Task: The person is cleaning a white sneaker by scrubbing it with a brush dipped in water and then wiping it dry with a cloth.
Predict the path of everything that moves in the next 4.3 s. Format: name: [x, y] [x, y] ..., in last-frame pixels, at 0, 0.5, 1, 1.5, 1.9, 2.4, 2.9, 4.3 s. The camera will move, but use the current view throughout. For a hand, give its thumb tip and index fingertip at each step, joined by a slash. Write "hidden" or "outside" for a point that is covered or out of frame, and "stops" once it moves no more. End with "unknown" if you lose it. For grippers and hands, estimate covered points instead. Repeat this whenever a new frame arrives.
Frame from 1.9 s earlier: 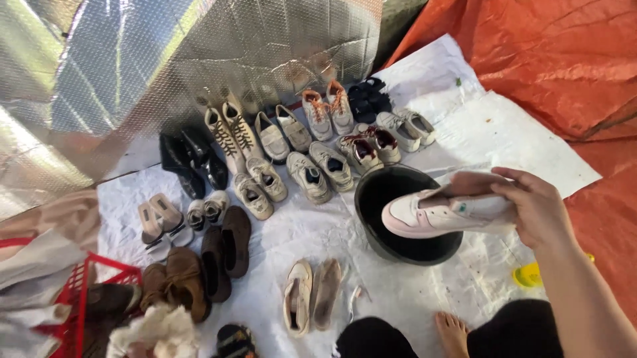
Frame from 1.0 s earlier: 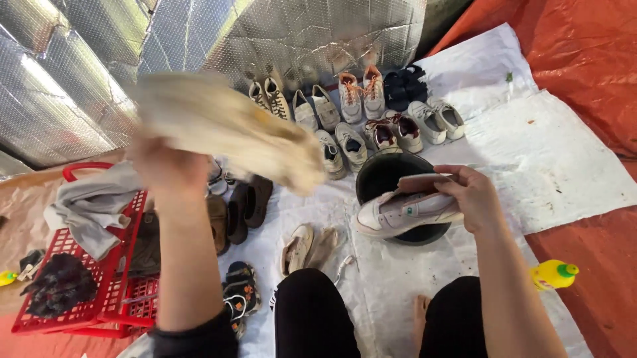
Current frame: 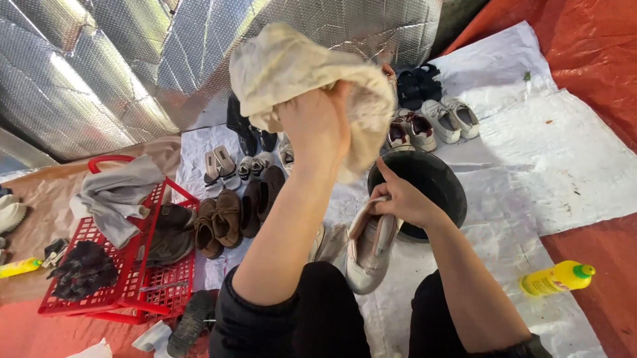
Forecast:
white and pink sneaker: [371, 244] [368, 243] [376, 229] [390, 236] [389, 221] [392, 218] [392, 219] [393, 165]
stained cream cloth: [314, 80] [321, 200] [428, 237] [323, 211] [389, 190] [388, 186] [381, 186] [353, 193]
left hand: [311, 109]/[308, 109] [267, 183]/[270, 185] [368, 207]/[370, 200] [391, 208]/[401, 198] [381, 193]/[383, 189] [386, 180]/[391, 187] [391, 189]/[388, 180] [361, 165]/[368, 156]
right hand: [370, 212]/[380, 158] [376, 201]/[373, 202] [385, 187]/[381, 183] [403, 191]/[405, 170] [395, 187]/[398, 162] [403, 176]/[411, 157] [403, 177]/[411, 160] [403, 151]/[397, 150]

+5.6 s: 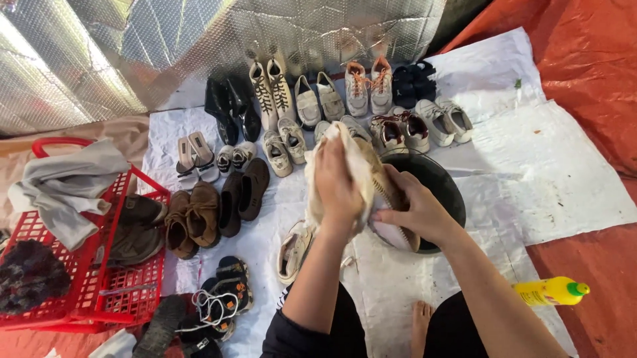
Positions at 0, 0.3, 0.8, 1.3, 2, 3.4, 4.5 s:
white and pink sneaker: [386, 199] [383, 206] [397, 199] [390, 208] [406, 171] [401, 136] [410, 157]
stained cream cloth: [348, 174] [343, 208] [328, 194] [349, 205] [367, 197] [334, 159] [371, 170]
left hand: [354, 176]/[346, 140] [324, 154]/[335, 162] [356, 167]/[347, 151] [338, 142]/[353, 169] [381, 165]/[391, 157] [332, 166]/[335, 153] [377, 169]/[382, 147]
right hand: [369, 217]/[384, 165] [375, 230]/[383, 183] [408, 206]/[406, 175] [392, 220]/[389, 186] [420, 157]/[417, 148] [434, 169]/[439, 143] [395, 209]/[409, 209]

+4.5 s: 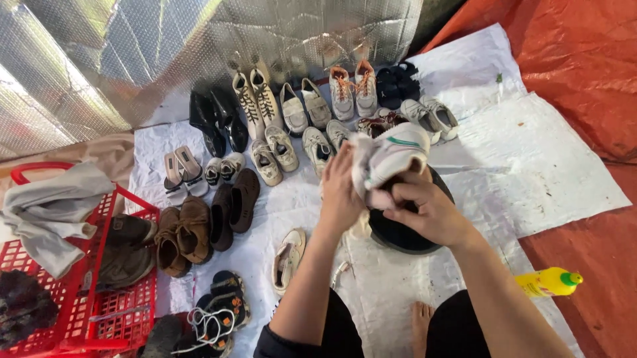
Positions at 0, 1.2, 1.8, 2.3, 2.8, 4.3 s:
white and pink sneaker: [396, 159] [393, 169] [389, 165] [396, 160] [394, 169] [419, 164]
stained cream cloth: [358, 174] [352, 171] [344, 168] [358, 186] [371, 189] [363, 169]
left hand: [364, 173]/[368, 150] [361, 168]/[340, 152] [352, 177]/[334, 161] [393, 199]/[385, 153] [393, 175]/[376, 124] [359, 162]/[349, 132]
right hand: [384, 212]/[398, 212] [410, 183]/[399, 193] [422, 164]/[382, 164] [424, 173]/[386, 167] [422, 171]/[356, 166] [399, 196]/[394, 209]

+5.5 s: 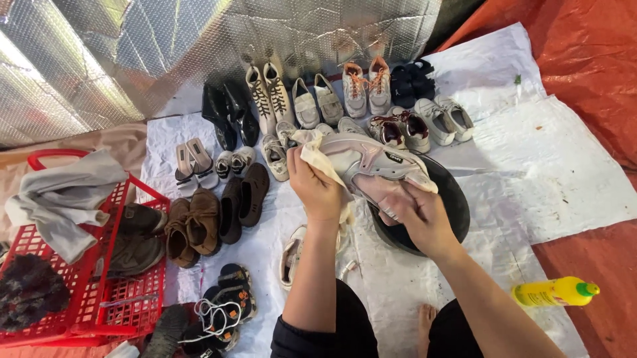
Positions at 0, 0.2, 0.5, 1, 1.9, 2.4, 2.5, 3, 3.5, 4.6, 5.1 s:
white and pink sneaker: [376, 166] [372, 167] [379, 166] [387, 168] [388, 170] [395, 166] [389, 179] [390, 177] [418, 156] [427, 150] [416, 141]
stained cream cloth: [320, 159] [315, 162] [337, 160] [347, 160] [340, 185] [358, 184] [355, 174] [351, 164] [379, 192] [355, 212] [409, 250]
left hand: [304, 158]/[315, 148] [302, 165]/[311, 151] [329, 164]/[332, 153] [342, 154]/[332, 146] [359, 159]/[328, 131] [374, 166]/[336, 137] [364, 162]/[333, 147] [380, 168]/[328, 133] [404, 180]/[359, 124] [399, 189]/[375, 149] [404, 203]/[382, 154]
right hand: [379, 207]/[376, 200] [375, 204]/[378, 191] [400, 190]/[398, 203] [458, 184]/[412, 166] [432, 211]/[406, 182] [416, 218]/[406, 192] [411, 232]/[400, 203] [401, 234]/[397, 200] [447, 196]/[415, 168] [488, 209]/[461, 176] [402, 190]/[402, 182]

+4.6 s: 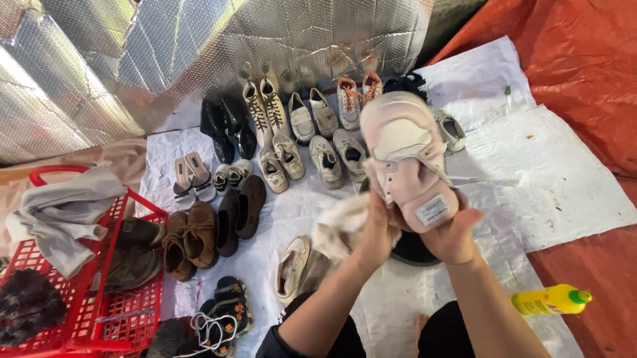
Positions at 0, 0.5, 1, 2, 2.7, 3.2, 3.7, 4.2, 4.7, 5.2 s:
white and pink sneaker: [408, 159] [401, 151] [409, 141] [389, 155] [381, 170] [392, 160] [416, 167] [401, 162] [410, 174] [381, 189]
stained cream cloth: [343, 221] [399, 257] [372, 192] [424, 188] [369, 203] [401, 236] [444, 242] [389, 225] [376, 236] [331, 190]
left hand: [384, 197]/[362, 159] [393, 210]/[370, 164] [385, 208]/[363, 157] [469, 250]/[457, 187] [460, 263]/[438, 186] [433, 223]/[411, 186] [469, 275]/[481, 233] [466, 243]/[467, 195] [337, 175]/[323, 145] [356, 181]/[343, 167]
right hand: [468, 215]/[440, 184] [389, 198]/[389, 190] [434, 181]/[415, 150] [499, 186]/[420, 168] [479, 180]/[413, 180] [500, 166]/[420, 175] [517, 174]/[428, 182] [521, 179]/[458, 168] [503, 167]/[431, 176] [423, 184]/[408, 189]

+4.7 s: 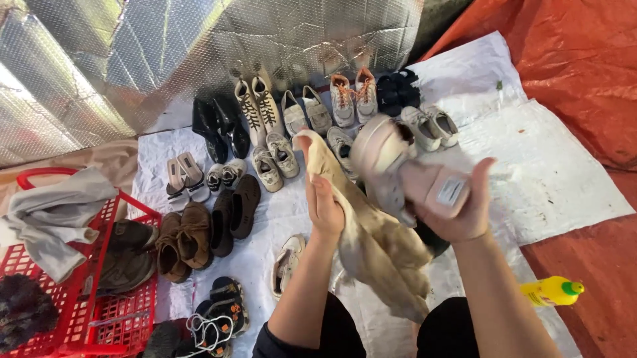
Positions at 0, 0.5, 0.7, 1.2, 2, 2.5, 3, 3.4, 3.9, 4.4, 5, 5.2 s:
white and pink sneaker: [403, 171] [375, 187] [367, 186] [367, 186] [359, 188] [361, 206] [373, 211] [392, 224] [366, 196] [390, 163] [441, 151] [488, 137]
stained cream cloth: [370, 234] [324, 189] [331, 206] [340, 232] [333, 234] [310, 229] [315, 216] [317, 198] [355, 261] [356, 224] [371, 215] [385, 231]
left hand: [331, 174]/[316, 143] [349, 179]/[336, 165] [344, 181]/[330, 169] [335, 183]/[324, 174] [323, 179]/[312, 168] [297, 186]/[300, 166] [271, 182]/[287, 170] [388, 193]/[387, 148] [318, 159]/[357, 152] [326, 161]/[368, 158] [429, 234]/[400, 184] [363, 212]/[357, 186]
right hand: [496, 162]/[425, 173] [416, 181]/[402, 186] [399, 187]/[403, 185] [405, 168]/[408, 168] [410, 195]/[411, 194] [436, 181]/[390, 199] [384, 227]/[373, 196] [380, 217]/[384, 187] [376, 220]/[375, 179] [397, 176]/[411, 143] [457, 153]/[437, 141] [492, 151]/[473, 136]

